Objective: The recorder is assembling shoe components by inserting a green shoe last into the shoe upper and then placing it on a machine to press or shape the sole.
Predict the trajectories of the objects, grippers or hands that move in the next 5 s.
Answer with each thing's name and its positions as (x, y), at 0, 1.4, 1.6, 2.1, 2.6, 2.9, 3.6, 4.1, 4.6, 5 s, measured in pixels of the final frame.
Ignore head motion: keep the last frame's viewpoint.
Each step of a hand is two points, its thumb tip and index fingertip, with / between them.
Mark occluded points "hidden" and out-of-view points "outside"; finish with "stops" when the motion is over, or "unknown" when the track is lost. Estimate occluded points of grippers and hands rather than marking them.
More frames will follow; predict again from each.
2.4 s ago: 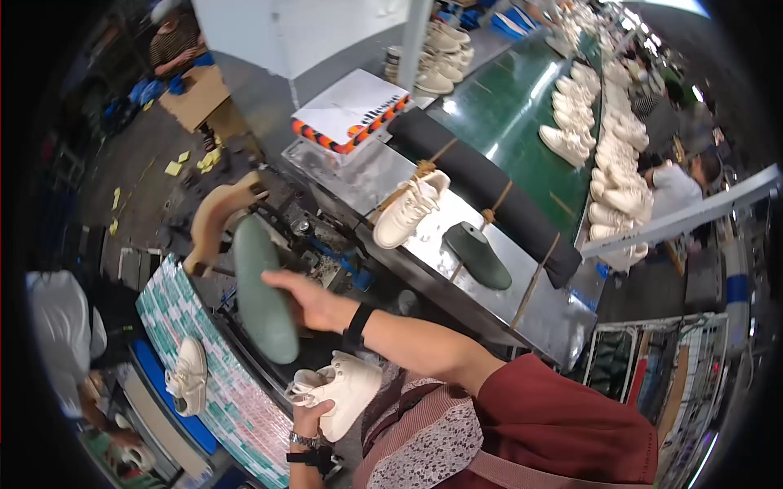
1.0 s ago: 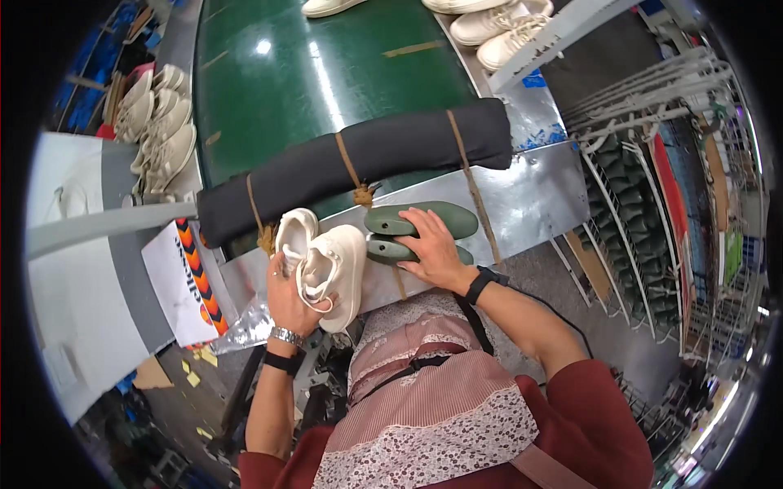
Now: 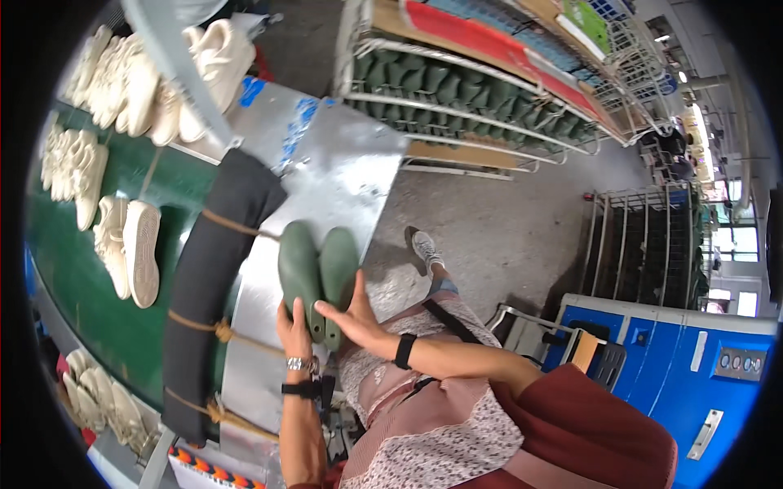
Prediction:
white sneaker: (484, 481) (484, 481) (484, 481) (494, 446) (504, 421) (459, 442) outside outside outside (445, 468)
white sneaker: hidden hidden (518, 453) (518, 453) (439, 459) (270, 377) (258, 391) stops
green shoe last: hidden hidden hidden (508, 475) (427, 468) (247, 395) hidden hidden (227, 393) (227, 393)
left hand: (301, 300)/(295, 293) (465, 258)/(450, 257) (485, 359)/(473, 368) (506, 429)/(502, 445) (521, 401)/(509, 419) (479, 421)/(464, 439) (381, 484)/outside (387, 460)/(392, 488) outside/(369, 488) (458, 457)/(427, 451)
right hand: (322, 302)/(358, 268) (465, 147)/(463, 150) (431, 209)/(420, 202) (477, 465)/(468, 488) (440, 451)/(413, 458) (273, 367)/(238, 365) outside outside outside outside/(381, 483)

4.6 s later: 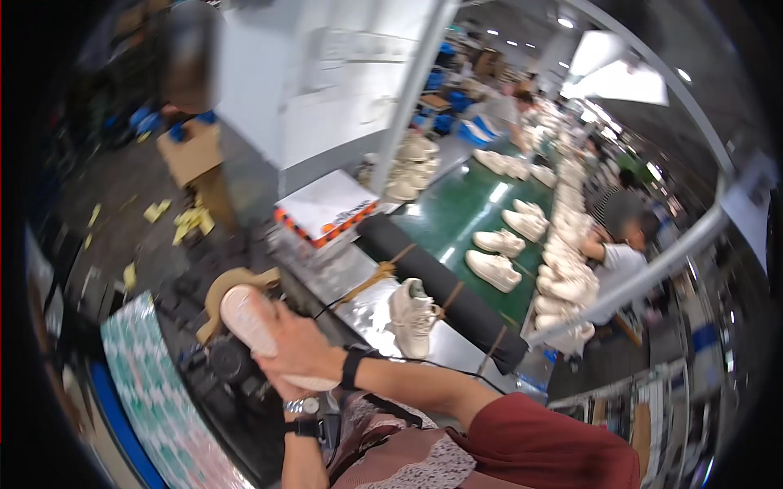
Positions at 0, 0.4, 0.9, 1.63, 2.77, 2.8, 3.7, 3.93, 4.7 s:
white sneaker: (269, 335) (290, 412) (332, 315) (369, 284) (369, 284) (369, 284) (369, 284) (369, 284) (446, 257)
white sneaker: (412, 320) (412, 320) (412, 320) (427, 330) (273, 333) (271, 334) (315, 429) (312, 332) (454, 277)
green shoe last: hidden (246, 334) (384, 323) (467, 352) hidden hidden (470, 351) (470, 351) (459, 341)
green shoe last: (415, 291) (415, 291) (415, 291) (412, 303) hidden hidden (268, 338) (326, 333) (486, 345)
left hand: (256, 353)/(282, 327) (266, 428)/(281, 404) (331, 339)/(311, 323) (418, 341)/(405, 330) (271, 353)/(292, 341) (266, 355)/(288, 339) (312, 446)/(297, 424) (299, 379)/(284, 357) (407, 276)/(408, 266)
right hand: (260, 357)/(260, 288) (286, 342)/(279, 341) (385, 357)/(403, 317) (460, 343)/(472, 329) (272, 338)/(259, 285) (271, 339)/(259, 286) (267, 319)/(246, 338) (323, 357)/(304, 343) (440, 359)/(453, 349)

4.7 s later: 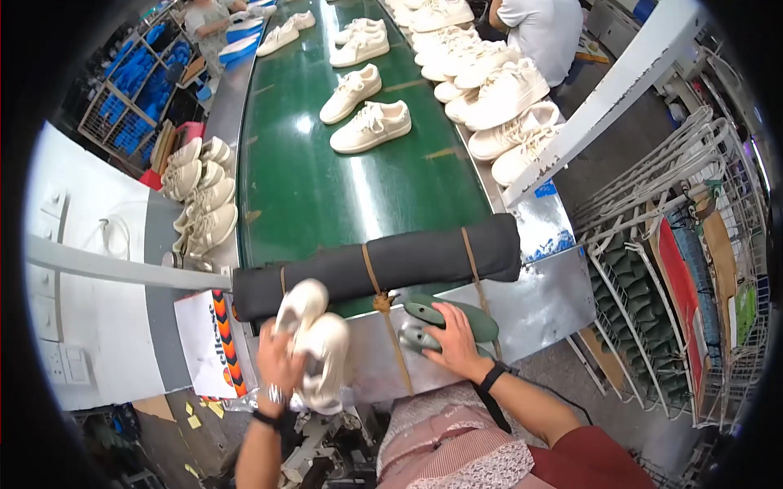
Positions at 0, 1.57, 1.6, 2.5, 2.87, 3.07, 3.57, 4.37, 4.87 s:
white sneaker: (297, 312) hidden hidden hidden hidden hidden (359, 149) stops
white sneaker: (323, 359) hidden hidden hidden hidden hidden (352, 202) stops
green shoe last: (422, 336) (608, 393) (606, 390) hidden hidden hidden hidden hidden hidden
green shoe last: (453, 315) (612, 374) (610, 368) hidden hidden hidden hidden hidden hidden
white sneaker: hidden hidden hidden outside outside outside outside (370, 369) (370, 369)
green shoe last: hidden hidden hidden hidden outside outside outside (339, 354) (339, 354)
left hand: (304, 346)/(294, 333) (596, 388)/(603, 370) (597, 384)/(605, 366) (485, 488)/(467, 486) outside outside outside outside outside
right hand: (427, 353)/(427, 331) (611, 391)/(607, 390) (612, 387)/(608, 385) (532, 395)/(529, 381) outside outside outside outside/(324, 484) outside

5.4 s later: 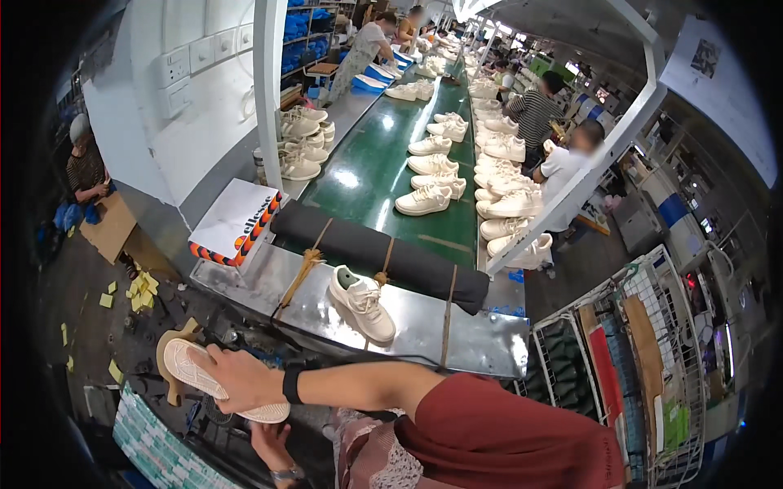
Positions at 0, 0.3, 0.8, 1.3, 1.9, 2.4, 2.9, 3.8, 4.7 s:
white sneaker: (224, 380) (223, 384) (282, 443) (277, 313) (287, 296) (287, 296) (287, 296) (287, 296) (290, 283)
white sneaker: (362, 304) (362, 304) (362, 304) (362, 304) (364, 311) (227, 361) (240, 359) (269, 420) (310, 319)
green shoe last: hidden hidden (212, 391) (286, 357) (417, 317) stops
green shoe last: (346, 279) (346, 279) (346, 279) (346, 279) (339, 292) hidden hidden (196, 374) (424, 301)
left hand: (250, 423)/(256, 410) (207, 399)/(224, 369) (281, 463)/(275, 444) (285, 350)/(261, 339) (369, 313)/(352, 314) (216, 375)/(226, 345) (269, 389)/(284, 378) (246, 437)/(261, 411) (310, 321)/(292, 301)
right hand: (228, 403)/(191, 349) (221, 403)/(196, 349) (247, 377)/(246, 386) (300, 362)/(287, 340) (418, 310)/(429, 288) (229, 372)/(202, 318) (227, 389)/(186, 357) (259, 384)/(255, 355) (416, 312)/(428, 290)

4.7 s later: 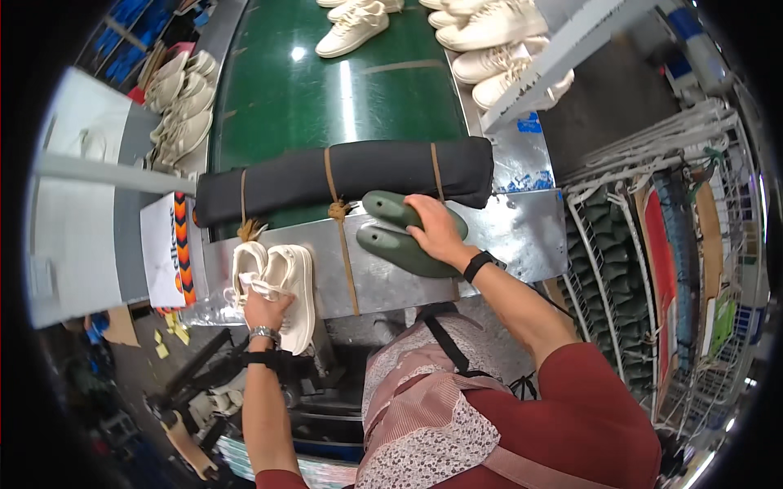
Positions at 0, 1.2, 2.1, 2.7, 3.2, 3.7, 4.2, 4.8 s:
white sneaker: (250, 271) (359, 34) stops
white sneaker: (291, 293) (369, 71) stops
green shoe last: (404, 251) (492, 334) hidden hidden hidden hidden hidden hidden
green shoe last: (410, 214) (471, 296) hidden hidden hidden hidden hidden hidden
white sneaker: (297, 486) (297, 486) (297, 486) (297, 486) outside (341, 463) (319, 458) (243, 419)
white sneaker: hidden hidden hidden outside outside (300, 453) (331, 296) (341, 278)
green shoe last: hidden hidden hidden outside outside (282, 463) (291, 301) hidden
left hand: (290, 299)/(264, 286) (462, 333)/(453, 296) (552, 369)/(561, 354) (325, 483)/(310, 486) outside (355, 484)/(337, 483) (326, 474)/(308, 469) (268, 421)/(233, 437)
right hand: (405, 231)/(410, 197) (486, 339)/(488, 324) (581, 342)/(586, 333) (447, 373)/(442, 353) (286, 480)/(259, 482) (307, 455)/(290, 436) (308, 310)/(299, 274) (246, 432)/(197, 413)

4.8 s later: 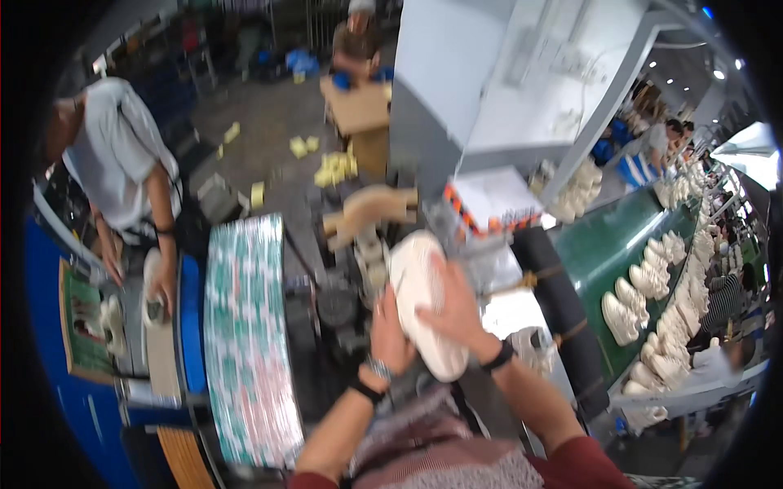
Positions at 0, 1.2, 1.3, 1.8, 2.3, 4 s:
white sneaker: (427, 303) (417, 317) (422, 342) (436, 356) (512, 306) (512, 306)
white sneaker: (533, 351) (533, 351) (533, 351) (533, 351) (533, 351) (425, 312)
green shoe last: hidden hidden hidden (442, 318) (556, 399) hidden
left hand: (415, 327)/(388, 285) (362, 244)/(387, 243) (370, 298)/(391, 299) (392, 373)/(383, 354) (521, 361)/(501, 340) (406, 338)/(429, 341)
right hand: (421, 309)/(438, 253) (404, 330)/(431, 289) (437, 347)/(462, 308) (442, 311)/(410, 316) (559, 398)/(568, 396) (406, 325)/(418, 270)

